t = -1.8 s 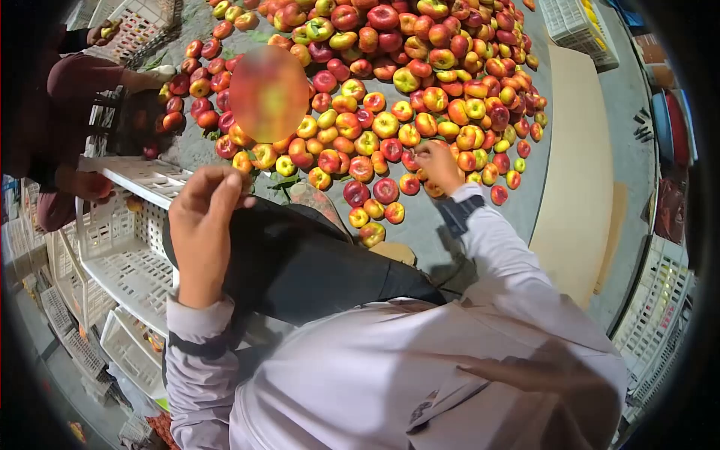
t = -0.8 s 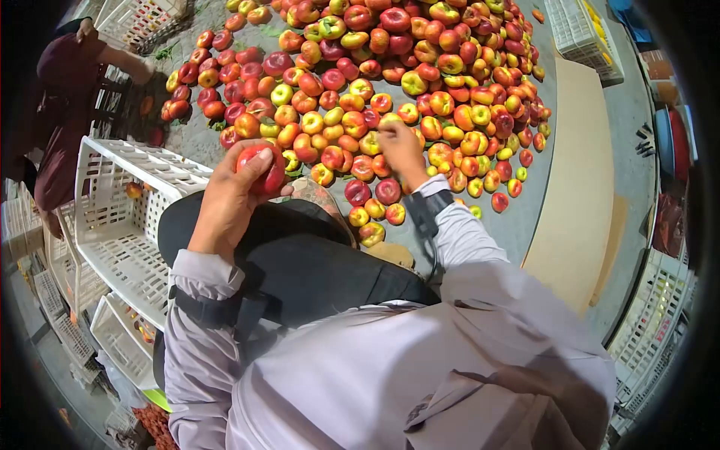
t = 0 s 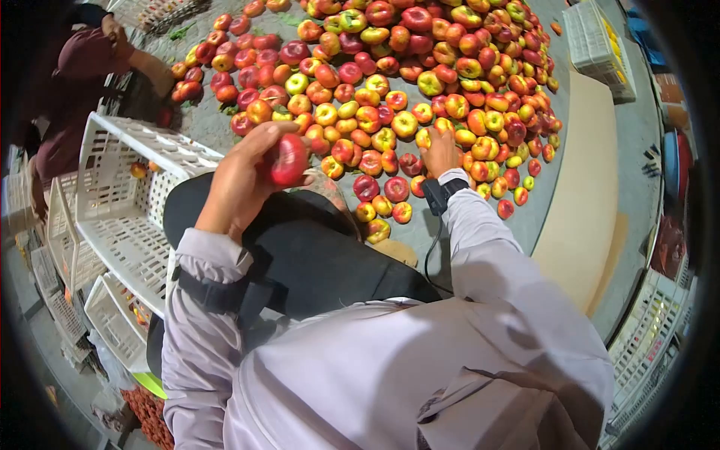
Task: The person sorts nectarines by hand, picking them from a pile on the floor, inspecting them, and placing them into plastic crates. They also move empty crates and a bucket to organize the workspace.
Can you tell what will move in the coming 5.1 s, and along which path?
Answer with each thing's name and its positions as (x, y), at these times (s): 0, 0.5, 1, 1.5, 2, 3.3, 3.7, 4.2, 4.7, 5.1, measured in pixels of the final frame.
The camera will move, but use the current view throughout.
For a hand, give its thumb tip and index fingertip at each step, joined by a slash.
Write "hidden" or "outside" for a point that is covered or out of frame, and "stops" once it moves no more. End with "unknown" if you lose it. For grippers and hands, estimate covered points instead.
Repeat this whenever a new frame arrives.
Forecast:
red nectarine: (286, 160) (289, 161) (200, 157) hidden hidden hidden hidden hidden hidden hidden
yellow-orange nectarine: (426, 138) (406, 115) (167, 142) hidden hidden hidden hidden hidden hidden hidden
dark red nectarine: (396, 189) (396, 189) (396, 189) (390, 189) (304, 126) (299, 192) (289, 179) (141, 223) (162, 242) (164, 247)
crimson nectarine with an orange patch: (366, 188) (366, 188) (366, 188) (366, 188) (366, 188) (325, 135) (277, 139) (119, 205) (147, 226) (149, 229)
red and yellow nectarine: (382, 206) (382, 206) (382, 206) (382, 206) (382, 206) (382, 206) (382, 206) (382, 206) (377, 205) (368, 200)
left hand: (269, 123)/(294, 128) (295, 144)/(304, 132) (154, 148)/(185, 128) (181, 238)/(183, 239) (173, 150)/(182, 126) (298, 142)/(322, 157) (272, 142)/(292, 135) (111, 208)/(128, 196) (132, 228)/(149, 215) (134, 230)/(151, 217)
right hand: (427, 145)/(431, 134) (388, 127)/(406, 109) (373, 134)/(376, 115) (387, 194)/(402, 171) (325, 118)/(318, 122) (328, 154)/(319, 107) (374, 142)/(379, 115) (399, 220)/(397, 203) (374, 216)/(376, 196) (368, 207)/(366, 194)

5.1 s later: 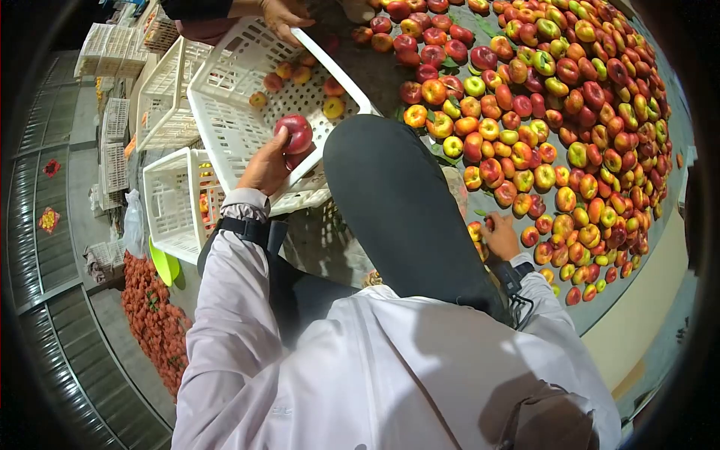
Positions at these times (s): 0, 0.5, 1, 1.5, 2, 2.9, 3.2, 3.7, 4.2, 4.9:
red nectarine with a yellow patch: hidden hidden hidden hidden (533, 215) hidden hidden (530, 165) (539, 169) (522, 158)
red and yellow nectarine: (488, 224) hidden hidden hidden (574, 188) (588, 173) (589, 181) (554, 150) (573, 167) (576, 172)
orange nectarine with a brown blemish: (475, 231) (493, 223) (500, 215) (508, 204) (519, 189) (493, 162) (501, 194) (487, 177) (475, 188) (475, 193)
yellow-green nectarine with red blush: (478, 250) (478, 250) (474, 252) (470, 252) (505, 223) stops
left hand: (277, 125)/(298, 123) (292, 137)/(297, 142) (300, 129)/(303, 126) (304, 101)/(310, 98) (488, 162)/(485, 162) (490, 138)/(506, 150) (520, 153)/(521, 162) (502, 136)/(503, 130) (496, 141)/(510, 151) (501, 158)/(512, 143)
right hand: (486, 230)/(490, 218) (488, 236)/(502, 220) (474, 262)/(479, 237) (475, 261)/(474, 242) (560, 176)/(530, 167) (533, 167)/(540, 139) (532, 179)/(531, 145) (563, 160)/(536, 144) (526, 177)/(549, 154) (528, 186)/(539, 145)

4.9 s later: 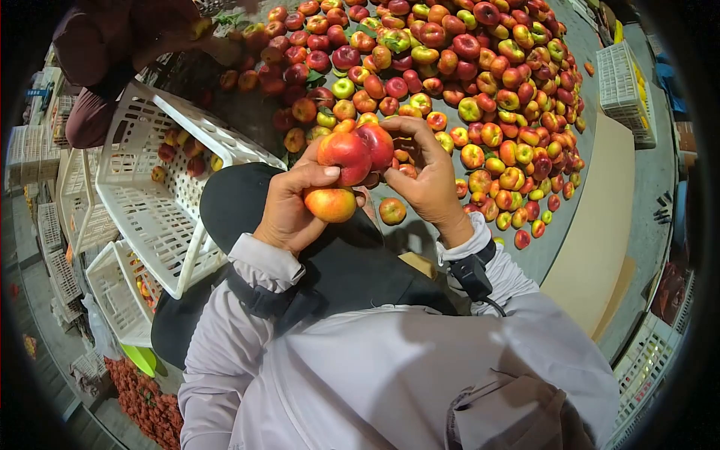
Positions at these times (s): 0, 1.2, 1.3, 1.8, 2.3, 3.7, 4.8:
red nectarine with a yellow patch: (375, 146) (345, 142) (344, 141) (337, 140) (244, 146) (97, 238) (93, 239)
red and yellow nectarine: (343, 157) (320, 136) (318, 137) (310, 135) (214, 163) (108, 258) (114, 249)
orange nectarine with a brown blemish: (331, 202) (318, 183) (317, 183) (314, 182) (228, 218) (123, 284) (133, 279)
yellow-green nectarine with red blush: (391, 210) (400, 180) (395, 175) (411, 159) (319, 116) hidden hidden
left hand: (331, 162)/(353, 137) (308, 142)/(330, 130) (306, 142)/(329, 130) (298, 140)/(325, 128) (184, 179)/(226, 143) (99, 277)/(100, 253) (116, 263)/(107, 247)
right hand: (390, 170)/(385, 126) (402, 175)/(390, 169) (405, 164)/(385, 160) (423, 139)/(385, 147) (313, 114)/(297, 92) (115, 259)/(89, 232) (109, 273)/(82, 218)

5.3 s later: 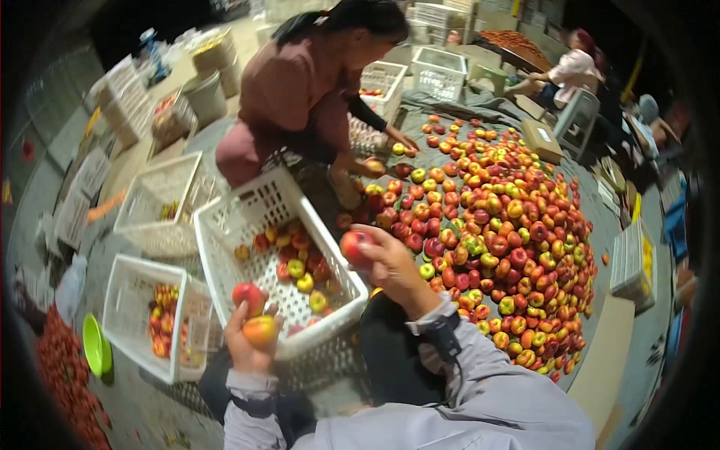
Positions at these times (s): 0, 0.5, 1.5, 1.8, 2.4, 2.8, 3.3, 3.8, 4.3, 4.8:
red nectarine with a yellow patch: (358, 247) (440, 247) hidden hidden hidden hidden hidden hidden hidden hidden
red and yellow nectarine: (249, 298) (267, 303) (306, 261) (307, 281) (290, 298) (280, 280) stops
orange nectarine with a brown blemish: (260, 330) (285, 322) (335, 276) (360, 264) (426, 268) (399, 278) (272, 294) (171, 364) (172, 349) (156, 314)
left hand: (242, 302)/(251, 291) (268, 298)/(281, 294) (306, 270)/(322, 259) (308, 286)/(316, 276) (297, 307)/(294, 292) (305, 314)/(292, 297) (272, 294)/(279, 287) (165, 358)/(165, 353) (166, 342)/(168, 340) (147, 307)/(150, 306)
right hand: (363, 247)/(354, 231) (445, 242)/(444, 244) (332, 301)/(338, 266) (354, 278)/(349, 262) (439, 260)/(420, 262) (405, 271)/(392, 267) (377, 264)/(360, 259) (435, 325)/(434, 325) (446, 348)/(440, 340) (446, 358)/(448, 353)

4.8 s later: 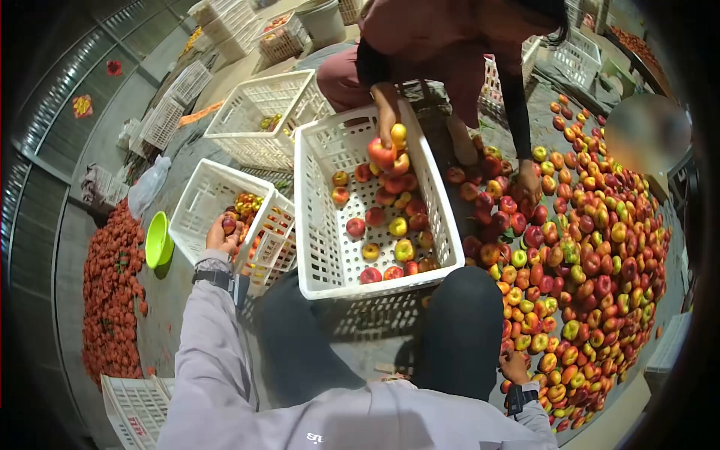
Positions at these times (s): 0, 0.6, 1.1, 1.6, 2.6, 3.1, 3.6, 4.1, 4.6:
large dark red nectarine: hidden hidden hidden (540, 326) (547, 333) (541, 341) (529, 353) (536, 338) (536, 338)
misshapen lobed red nectarine: hidden hidden hidden hidden (526, 363) (527, 362) (554, 350) (553, 321) (553, 322)
bright red nectarine: hidden hidden hidden hidden hidden hidden hidden (537, 365) (513, 383)
left hand: (221, 215)/(225, 215) (498, 404)/(519, 340) (580, 418)/(597, 396) (556, 413)/(567, 391) (560, 313)/(555, 319) (555, 327)/(552, 325) (551, 342)/(542, 341) (557, 322)/(548, 318) (556, 321)/(547, 318)
right hand: (497, 358)/(501, 354) (515, 349)/(522, 346) (522, 329)/(536, 323) (528, 322)/(531, 324) (553, 361)/(557, 360) (521, 368)/(535, 358) (540, 357)/(563, 344) (526, 357)/(534, 355) (498, 369)/(499, 366)

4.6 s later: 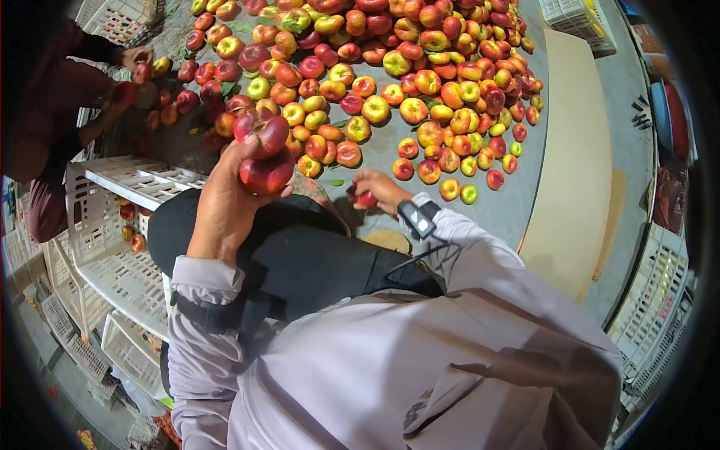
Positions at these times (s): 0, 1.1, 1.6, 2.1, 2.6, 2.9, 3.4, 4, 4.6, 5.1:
large dark red nectarine: (267, 171) (264, 172) (244, 163) (235, 162) (234, 163) (232, 165) (225, 170) (121, 218) (142, 394) (132, 370)
misshapen lobed red nectarine: (261, 132) (258, 132) (228, 127) (217, 127) (213, 126) (213, 128) (207, 135) (133, 246) (128, 396) hidden
bright red nectarine: (364, 197) (381, 158) (369, 148) (369, 148) (335, 145) (305, 143) (293, 142) (156, 244) (131, 375) (115, 356)
orange-red nectarine: (348, 154) (348, 154) (348, 154) (348, 154) (313, 147) (293, 110) (293, 97) (171, 149) (112, 315) (101, 306)
left hand: (244, 136)/(262, 131) (244, 140)/(259, 131) (219, 136)/(236, 126) (206, 135)/(224, 125) (206, 138)/(220, 126) (204, 137)/(220, 125) (198, 147)/(215, 121) (128, 239)/(127, 205) (132, 407)/(128, 391) (117, 379)/(116, 366)
right hand: (357, 184)/(356, 180) (372, 162)/(391, 152) (447, 155)/(459, 154) (378, 144)/(383, 139) (307, 147)/(319, 138) (294, 121)/(289, 113) (296, 95)/(281, 93) (148, 175)/(150, 156) (99, 317)/(111, 316) (94, 299)/(98, 306)

